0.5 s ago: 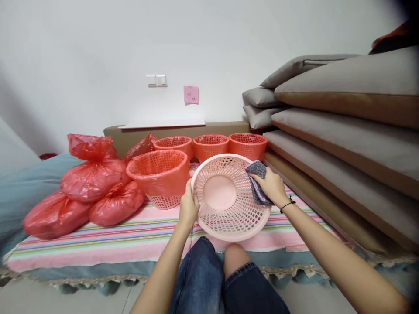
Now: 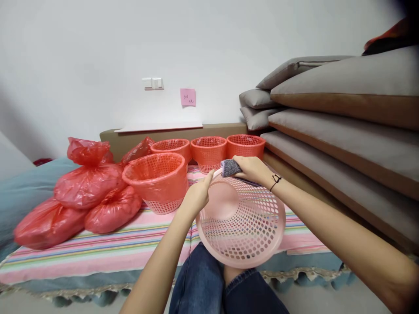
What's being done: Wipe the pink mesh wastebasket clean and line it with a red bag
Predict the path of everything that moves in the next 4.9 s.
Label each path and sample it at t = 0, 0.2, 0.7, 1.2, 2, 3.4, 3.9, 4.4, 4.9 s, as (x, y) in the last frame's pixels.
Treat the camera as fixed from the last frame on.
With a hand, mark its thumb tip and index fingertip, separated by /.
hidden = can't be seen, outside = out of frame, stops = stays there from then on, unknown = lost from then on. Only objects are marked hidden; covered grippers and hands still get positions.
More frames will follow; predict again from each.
pink mesh wastebasket: (239, 217) (239, 213) (228, 201) (232, 210) (235, 201) (234, 215) (232, 210) (229, 210) (233, 215)
grey cleaning cloth: (231, 168) (231, 166) (256, 183) (234, 165) (258, 177) (232, 170) (235, 169) (246, 175) (227, 171)
left hand: (204, 190)/(212, 170) (203, 190)/(208, 171) (192, 203)/(188, 183) (195, 193)/(202, 172) (198, 202)/(193, 180) (200, 195)/(208, 176) (198, 205)/(197, 188) (192, 203)/(193, 183) (199, 196)/(201, 178)
right hand: (231, 173)/(235, 166) (229, 170)/(234, 165) (249, 175)/(259, 175) (231, 168)/(236, 163) (249, 171)/(261, 169) (229, 174)/(233, 169) (235, 173)/(240, 168) (239, 173)/(247, 169) (225, 175)/(230, 169)

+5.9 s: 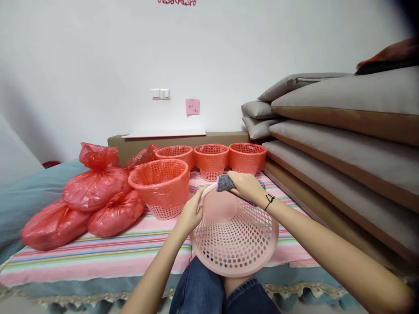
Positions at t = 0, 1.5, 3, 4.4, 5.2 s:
pink mesh wastebasket: (234, 228) (241, 224) (228, 216) (233, 229) (232, 224)
grey cleaning cloth: (226, 183) (238, 181) (254, 194) (227, 189) (254, 191)
left hand: (200, 208)/(208, 187) (209, 202)/(218, 185) (194, 218)/(192, 202) (203, 207)/(215, 188) (197, 210)/(204, 188)
right hand: (225, 186)/(228, 181) (236, 185)/(240, 180) (248, 187)/(254, 184) (228, 192)/(230, 186) (246, 187)/(252, 181)

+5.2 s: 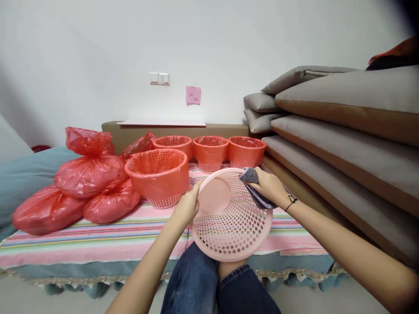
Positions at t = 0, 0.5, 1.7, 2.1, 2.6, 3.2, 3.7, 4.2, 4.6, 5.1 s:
pink mesh wastebasket: (230, 215) (229, 214) (228, 212) (228, 224) (226, 207) (236, 215) (230, 209) (230, 216) (233, 205) (230, 218)
grey cleaning cloth: (253, 184) (246, 183) (253, 188) (230, 185) (256, 193) (236, 174) (252, 182) (231, 174) (257, 181) (226, 177)
left hand: (196, 201)/(203, 180) (195, 203)/(196, 183) (191, 205)/(192, 189) (203, 198)/(213, 183) (191, 203)/(193, 192) (206, 192)/(213, 179) (195, 200)/(194, 184) (203, 190)/(208, 175) (199, 201)/(200, 186) (204, 191)/(211, 180)
right hand: (245, 180)/(251, 175) (242, 180)/(246, 177) (248, 182)/(253, 178) (230, 189)/(232, 184) (249, 183)/(257, 181) (233, 177)/(238, 174) (246, 177)/(253, 175) (229, 177)/(233, 173) (252, 174)/(259, 173) (225, 180)/(228, 175)

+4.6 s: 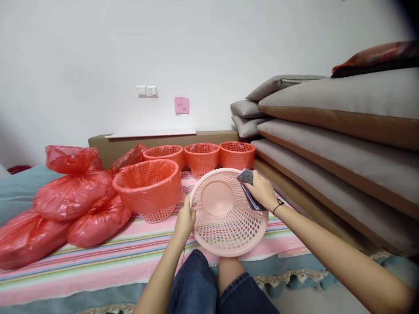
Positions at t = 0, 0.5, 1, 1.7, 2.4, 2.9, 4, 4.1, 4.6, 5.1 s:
pink mesh wastebasket: (228, 212) (225, 226) (228, 224) (217, 217) (228, 217) (221, 207) (216, 203) (216, 202) (213, 203) (217, 203)
grey cleaning cloth: (248, 186) (218, 185) (228, 183) (249, 215) (214, 175) (243, 183) (214, 163) (213, 162) (209, 163) (214, 163)
left hand: (193, 211)/(193, 196) (197, 201)/(203, 189) (206, 194)/(207, 190) (185, 203)/(184, 202) (202, 185)/(203, 176) (191, 184)/(192, 182) (205, 166)/(203, 168) (204, 165)/(203, 167) (202, 167)/(200, 168) (206, 170)/(205, 167)
right hand: (243, 180)/(249, 178) (217, 188)/(219, 183) (225, 187)/(228, 182) (248, 202)/(252, 202) (215, 179)/(214, 173) (237, 179)/(243, 177) (211, 166)/(217, 161) (211, 166)/(216, 160) (209, 166)/(214, 160) (213, 167)/(218, 161)

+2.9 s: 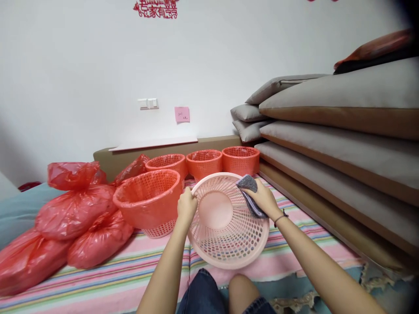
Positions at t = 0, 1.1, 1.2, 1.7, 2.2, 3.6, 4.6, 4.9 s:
pink mesh wastebasket: (227, 220) (222, 215) (222, 213) (219, 215) (222, 214) (221, 213) (223, 222) (221, 218)
grey cleaning cloth: (249, 192) (217, 171) (215, 170) (212, 171) (217, 171) (243, 190) (219, 177) (223, 175)
left hand: (193, 195)/(194, 192) (207, 175)/(206, 177) (207, 174)/(206, 176) (205, 176)/(203, 177) (209, 178)/(208, 176) (203, 178)/(203, 178) (209, 181)/(208, 180) (207, 179)/(204, 181)
right hand: (242, 187)/(249, 185) (214, 175)/(220, 168) (213, 174)/(219, 168) (212, 174)/(217, 168) (216, 175)/(221, 168) (238, 188)/(247, 186) (218, 181)/(220, 175) (220, 179)/(227, 174)

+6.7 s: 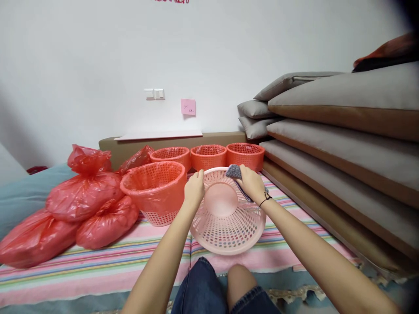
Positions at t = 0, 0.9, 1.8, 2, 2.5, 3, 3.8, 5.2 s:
pink mesh wastebasket: (227, 210) (226, 224) (226, 214) (232, 224) (233, 214) (231, 225) (229, 206) (234, 214)
grey cleaning cloth: (235, 174) (244, 187) (248, 186) (234, 180) (249, 182) (225, 182) (227, 165) (234, 171)
left hand: (200, 181)/(203, 173) (191, 203)/(200, 188) (195, 194)/(199, 179) (206, 190)/(214, 180) (197, 205)/(194, 190) (211, 186)/(218, 178) (206, 174)/(206, 170) (211, 180)/(212, 174)
right hand: (234, 176)/(240, 173) (238, 185)/(241, 179) (241, 182)/(249, 179) (233, 183)/(236, 178) (245, 180)/(253, 178) (225, 186)/(228, 179) (225, 168)/(231, 164) (233, 174)/(238, 171)

